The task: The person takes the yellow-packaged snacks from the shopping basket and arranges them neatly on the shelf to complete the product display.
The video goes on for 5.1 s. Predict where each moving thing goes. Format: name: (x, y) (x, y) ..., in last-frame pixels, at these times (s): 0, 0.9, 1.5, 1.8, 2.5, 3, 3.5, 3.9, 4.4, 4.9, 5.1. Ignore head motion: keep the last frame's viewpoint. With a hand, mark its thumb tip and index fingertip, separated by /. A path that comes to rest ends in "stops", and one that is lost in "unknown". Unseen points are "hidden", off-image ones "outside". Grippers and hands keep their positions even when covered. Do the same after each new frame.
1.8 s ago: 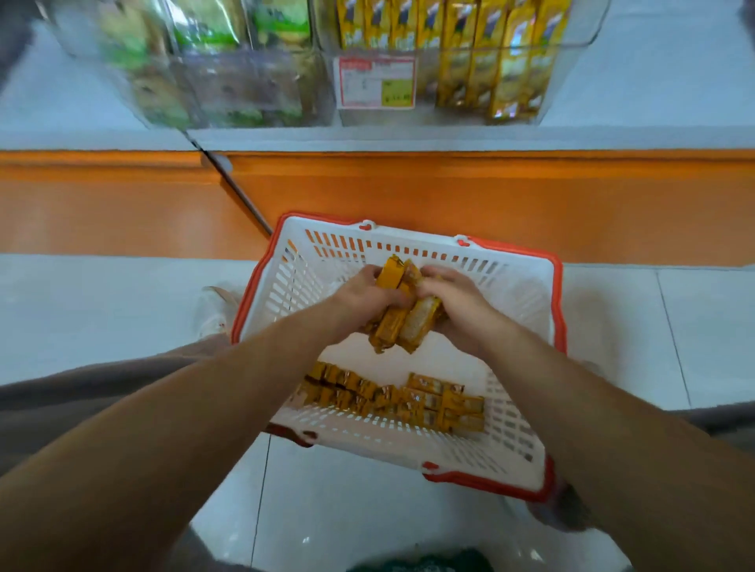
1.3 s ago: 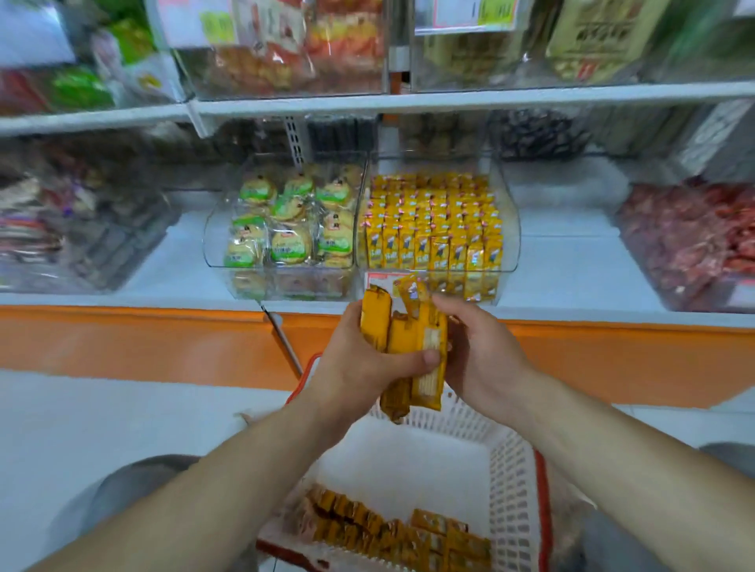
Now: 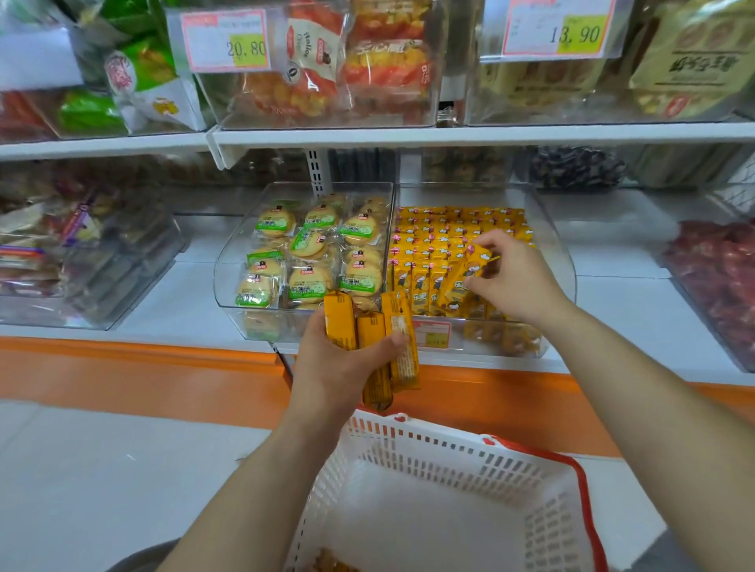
yellow snack packet: (400, 339) (425, 344) (435, 327) (429, 336) (430, 274) (439, 287) (435, 293) hidden hidden hidden hidden
yellow snack packet: (374, 360) (396, 365) (399, 378) (382, 369) (384, 364) (371, 365) (388, 345) (409, 330) (400, 388) (416, 277) (415, 291)
yellow snack packet: (341, 326) (354, 331) (359, 337) (341, 333) (342, 330) (330, 335) (341, 334) (349, 335) (337, 328) (347, 341) (344, 348)
left hand: (405, 336)/(371, 312) (420, 342)/(390, 322) (422, 355)/(395, 334) (402, 348)/(373, 331) (401, 334)/(375, 325) (385, 334)/(364, 330) (380, 334)/(388, 322) (383, 334)/(390, 327) (379, 331)/(374, 338) (365, 336)/(361, 330) (360, 341)/(352, 335)
right hand: (462, 280)/(468, 244) (410, 322)/(407, 293) (448, 325)/(427, 284) (427, 316)/(433, 297) (435, 268)/(438, 241) (431, 285)/(438, 258) (378, 378)/(384, 316) (408, 348)/(408, 286) (383, 365)/(396, 348) (421, 267)/(429, 244) (408, 290)/(410, 266)

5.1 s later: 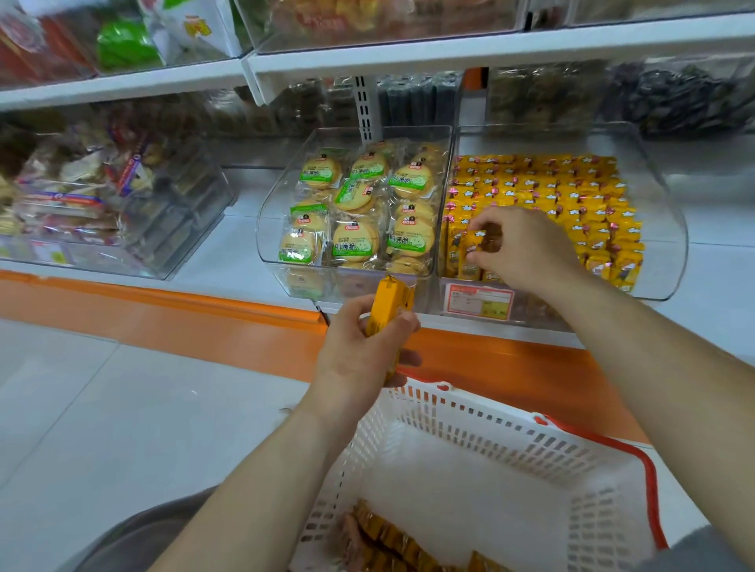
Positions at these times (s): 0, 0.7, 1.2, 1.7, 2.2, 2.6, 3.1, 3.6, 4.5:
yellow snack packet: (389, 311) (428, 299) (439, 275) (496, 212) (457, 258) (479, 254) stops
yellow snack packet: hidden hidden hidden hidden hidden hidden hidden (481, 569) (507, 513)
yellow snack packet: hidden hidden hidden hidden hidden hidden hidden outside (494, 519)
yellow snack packet: hidden hidden hidden hidden hidden hidden hidden (446, 571) outside
left hand: (408, 306)/(399, 299) (454, 328)/(429, 281) (450, 281)/(428, 254) (448, 271)/(426, 244) (459, 282)/(429, 263) (456, 278)/(437, 252) (439, 512)/(426, 489) outside/(453, 563) outside
right hand: (464, 252)/(468, 225) (425, 288)/(436, 274) (473, 280)/(471, 257) (497, 199)/(524, 160) (455, 256)/(457, 234) (466, 256)/(464, 240) (474, 497)/(475, 487) outside/(488, 557) (492, 542)/(512, 536)

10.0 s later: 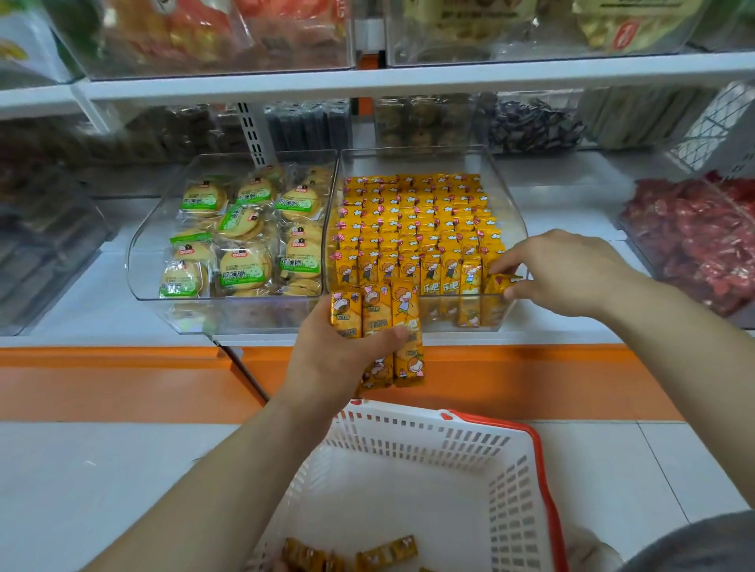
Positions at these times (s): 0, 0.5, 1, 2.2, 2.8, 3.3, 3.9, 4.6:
yellow snack packet: (407, 333) (413, 336) (438, 333) (476, 279) (475, 281) stops
yellow snack packet: (376, 335) (384, 337) (400, 339) (377, 348) (369, 347) (372, 349) (381, 350) (393, 344)
yellow snack packet: (346, 328) (354, 330) (370, 331) (346, 332) (339, 330) (343, 333) (354, 331) (366, 345)
left hand: (406, 324)/(381, 299) (413, 325)/(386, 295) (430, 334)/(408, 306) (403, 332)/(384, 317) (393, 332)/(376, 317) (396, 334)/(379, 320) (406, 335)/(391, 319) (407, 339)/(398, 312)
right hand: (499, 289)/(483, 266) (490, 300)/(484, 253) (436, 296)/(426, 276) (470, 261)/(455, 240) (465, 246)/(452, 244) (459, 264)/(456, 245) (475, 279)/(459, 265) (466, 302)/(460, 260)

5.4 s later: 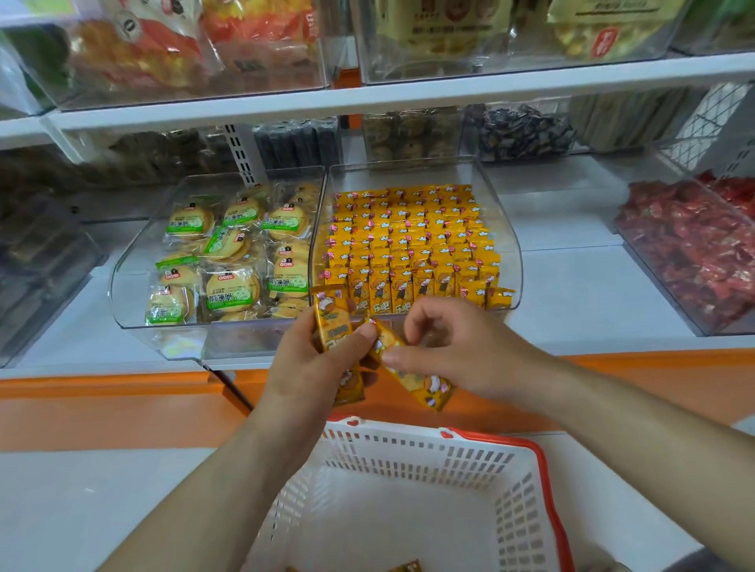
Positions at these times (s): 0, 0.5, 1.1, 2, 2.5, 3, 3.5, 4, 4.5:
yellow snack packet: (408, 366) (455, 278) (450, 307) (450, 307) (450, 307) (450, 307) hidden hidden hidden
yellow snack packet: (337, 343) (359, 355) (367, 347) (393, 285) (425, 309) (422, 336) hidden hidden hidden
yellow snack packet: outside outside outside outside outside outside outside outside (372, 545)
yellow snack packet: hidden hidden hidden hidden hidden outside outside outside (347, 540)
pair of yellow snack packets: hidden hidden hidden hidden hidden outside outside outside (335, 560)
left hand: (372, 335)/(367, 316) (377, 353)/(378, 333) (388, 344)/(372, 313) (379, 315)/(354, 285) (342, 321)/(307, 313) (373, 434)/(352, 401) outside/(335, 559) outside (357, 556)/(343, 565)
right hand: (380, 358)/(407, 341) (447, 280)/(446, 250) (412, 294)/(397, 269) (395, 267)/(400, 236) (412, 310)/(416, 294) (384, 443)/(389, 423) outside/(391, 562) (392, 562)/outside (362, 537)/(371, 541)

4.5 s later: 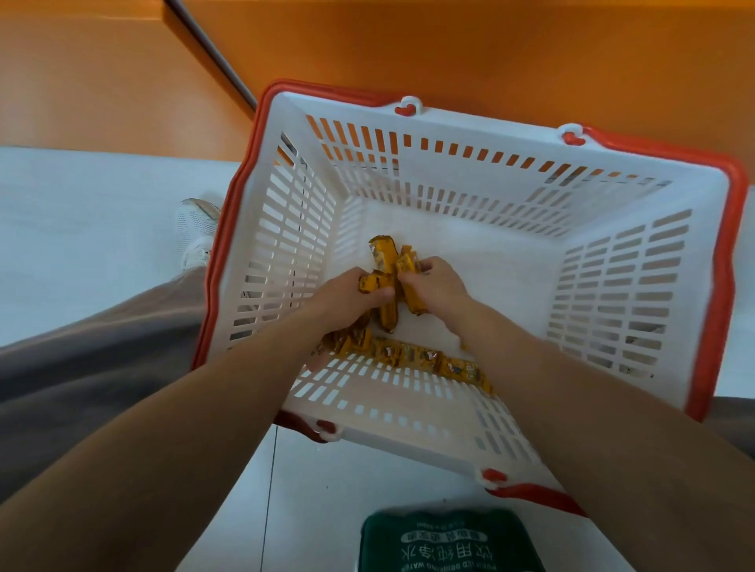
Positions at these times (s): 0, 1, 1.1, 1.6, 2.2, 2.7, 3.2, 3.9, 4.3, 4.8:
yellow snack packet: (410, 280) (403, 268) (405, 266) (491, 193) hidden hidden hidden hidden hidden hidden
yellow snack packet: (386, 271) (380, 259) (381, 256) (392, 174) hidden hidden hidden hidden hidden hidden
pair of yellow snack packets: (370, 289) (352, 262) (351, 259) (324, 154) hidden hidden hidden hidden hidden hidden
left hand: (393, 287)/(377, 294) (383, 265)/(368, 263) (386, 260)/(358, 251) (389, 181)/(350, 164) unknown
right hand: (399, 271)/(408, 276) (375, 277)/(386, 270) (377, 282)/(388, 265) (477, 143)/(463, 177) unknown

